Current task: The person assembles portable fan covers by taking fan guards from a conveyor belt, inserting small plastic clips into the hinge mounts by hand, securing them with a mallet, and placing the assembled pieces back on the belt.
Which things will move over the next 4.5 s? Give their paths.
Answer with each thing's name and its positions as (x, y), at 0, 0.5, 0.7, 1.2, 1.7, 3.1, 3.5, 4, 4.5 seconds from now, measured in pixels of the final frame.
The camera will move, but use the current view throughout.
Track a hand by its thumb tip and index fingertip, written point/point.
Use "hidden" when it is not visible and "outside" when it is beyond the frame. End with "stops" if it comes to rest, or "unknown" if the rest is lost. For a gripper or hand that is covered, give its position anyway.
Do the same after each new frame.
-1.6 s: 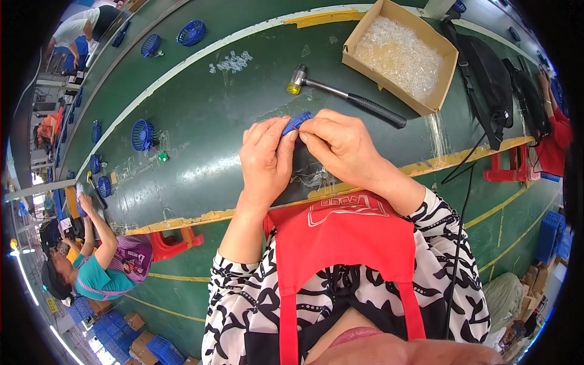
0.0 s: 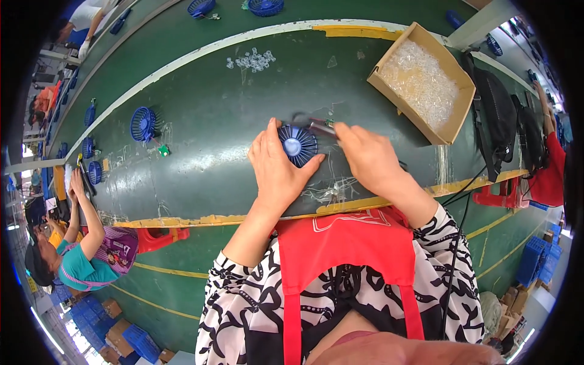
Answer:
mallet with black handle and yellow tip: (330, 130) (336, 136) (349, 113) (369, 117) stops
left hand: (316, 159)/(274, 120) (316, 158)/(275, 120) (312, 160)/(273, 123) (304, 159)/(266, 124) (229, 62)/(220, 46) (215, 76)/(212, 76) (232, 62)/(226, 63) (261, 100)/(263, 94) (276, 120)/(277, 113)
right hand: (345, 144)/(341, 127) (346, 150)/(346, 133) (351, 122)/(353, 111) (290, 120)/(290, 122) (290, 125)/(289, 124) (294, 125)/(293, 123) (293, 125)/(293, 125) (295, 115)/(291, 118) (296, 114)/(290, 121)

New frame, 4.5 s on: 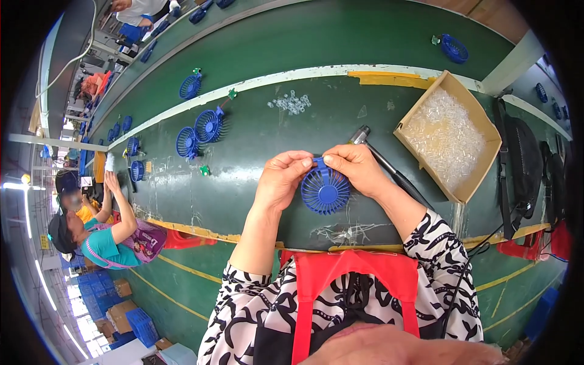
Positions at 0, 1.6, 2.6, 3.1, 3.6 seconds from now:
blue fan guard with wired circuit board: (325, 189) (285, 121) (355, 40) stops
left hand: (307, 161)/(309, 155) (283, 154)/(282, 148) (350, 84)/(343, 55) unknown
right hand: (325, 158)/(320, 163) (327, 160)/(320, 148) (338, 155)/(339, 130) (335, 153)/(332, 132) (337, 149)/(332, 132)

